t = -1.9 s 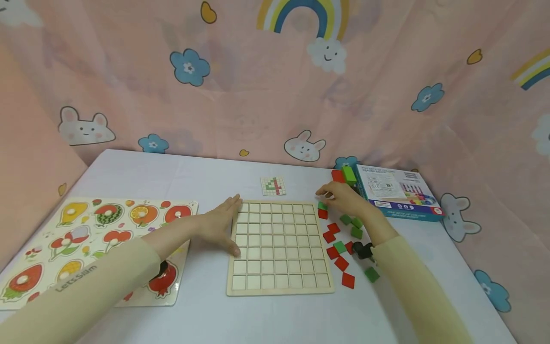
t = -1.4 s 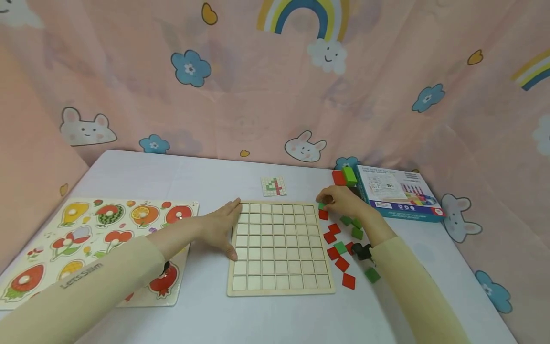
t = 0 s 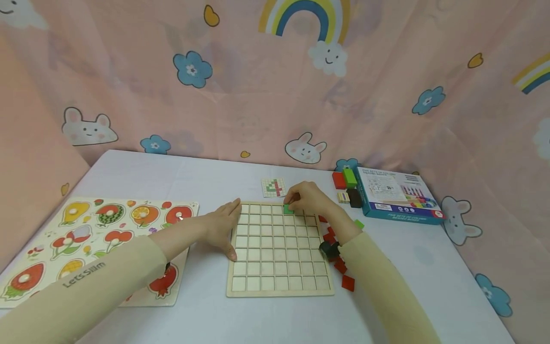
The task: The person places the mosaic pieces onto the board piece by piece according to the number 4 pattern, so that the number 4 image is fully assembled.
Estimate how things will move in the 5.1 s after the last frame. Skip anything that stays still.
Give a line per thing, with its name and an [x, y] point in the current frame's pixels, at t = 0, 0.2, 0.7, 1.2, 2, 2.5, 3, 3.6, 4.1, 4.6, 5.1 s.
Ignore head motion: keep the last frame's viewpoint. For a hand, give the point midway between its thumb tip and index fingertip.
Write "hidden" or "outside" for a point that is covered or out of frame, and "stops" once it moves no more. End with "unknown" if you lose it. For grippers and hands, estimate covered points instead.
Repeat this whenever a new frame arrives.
green square mosaic tile: [346, 221] [346, 221] [346, 221] [346, 221] [343, 221] [332, 216] [292, 211] [278, 220] stops
right hand: [287, 207] [287, 208] [291, 206] [342, 211] [342, 223] [331, 214] [293, 207] [278, 217] [278, 218] [307, 210] [354, 223]

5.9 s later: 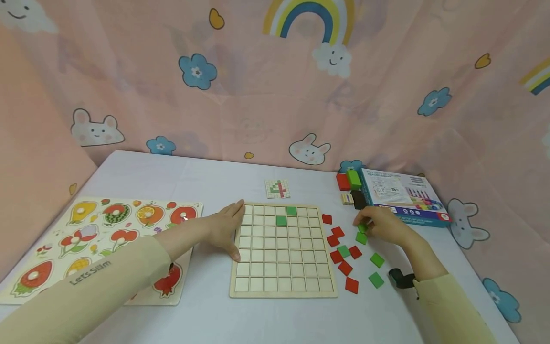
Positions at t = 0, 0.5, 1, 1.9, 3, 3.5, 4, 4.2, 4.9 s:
lime green square mosaic tile: [362, 227] [353, 225] [302, 219] [269, 230] stops
lime green square mosaic tile: [361, 238] [361, 238] [361, 238] [361, 238] [361, 238] [361, 238] [360, 237] [360, 237] [312, 231]
right hand: [361, 230] [354, 225] [303, 217] [270, 230] [326, 221] [362, 234] [360, 239] [360, 239] [313, 227]

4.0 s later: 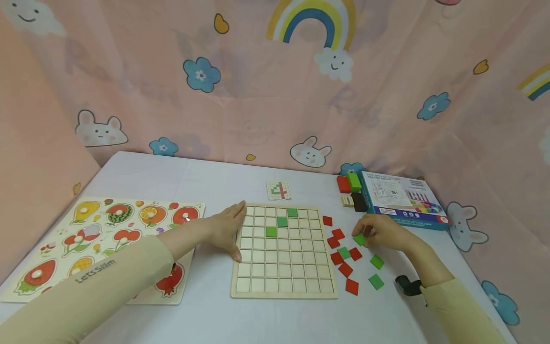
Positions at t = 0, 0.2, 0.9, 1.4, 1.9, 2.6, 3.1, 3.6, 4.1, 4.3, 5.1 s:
lime green square mosaic tile: [360, 239] [360, 238] [313, 232] [272, 237] [258, 243] stops
green square mosaic tile: [344, 253] [344, 253] [344, 253] [344, 253] [344, 253] [344, 253] [344, 253] [344, 253] [345, 251] [342, 247] [268, 246]
right hand: [360, 241] [360, 241] [314, 228] [272, 232] [259, 240] [265, 238] [328, 235] [347, 252] [348, 250] [345, 246] [270, 245]

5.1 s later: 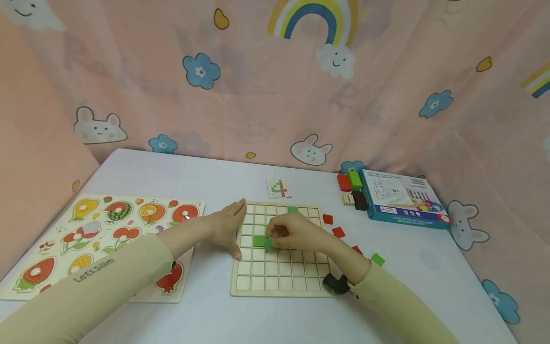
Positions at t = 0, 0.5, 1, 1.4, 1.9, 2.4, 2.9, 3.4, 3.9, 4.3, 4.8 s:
green square mosaic tile: [268, 245] [258, 254] stops
lime green square mosaic tile: [377, 259] [377, 259] [377, 259] [377, 259] [377, 259] [377, 259] [361, 248] [302, 233] [272, 249] [271, 254] [272, 254]
right hand: [270, 243] [258, 253] [270, 241] [319, 232] [374, 255] [377, 261] [362, 247] [305, 233] [274, 247] [273, 252] [285, 243]

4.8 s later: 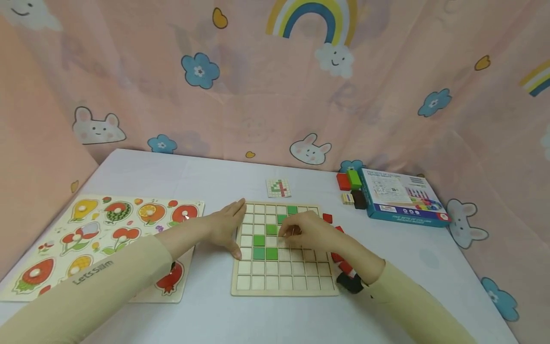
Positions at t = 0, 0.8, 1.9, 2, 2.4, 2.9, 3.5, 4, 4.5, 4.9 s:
green square mosaic tile: hidden [376, 279] [336, 246] [324, 243] [293, 245] [285, 253] stops
red square mosaic tile: [327, 218] [327, 218] [327, 218] [327, 218] [327, 218] [327, 218] [327, 218] [327, 218] [327, 218] [319, 205]
right hand: [284, 242] [376, 277] [337, 247] [326, 243] [293, 243] [285, 251] [286, 245] [315, 218] [328, 218] [323, 205]

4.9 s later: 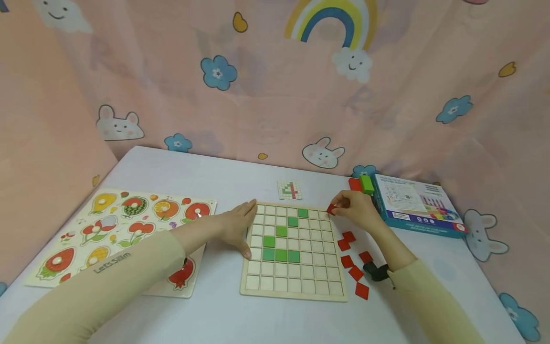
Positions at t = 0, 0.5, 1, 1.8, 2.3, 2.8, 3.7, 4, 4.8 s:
red square mosaic tile: [331, 209] [306, 219] [304, 222] stops
red square mosaic tile: [349, 236] [349, 236] [349, 236] [349, 236] [349, 235] [339, 224] [305, 233] stops
right hand: [334, 209] [307, 217] [305, 222] [344, 231] [351, 238] [341, 223] [306, 231] [310, 231] [345, 244]

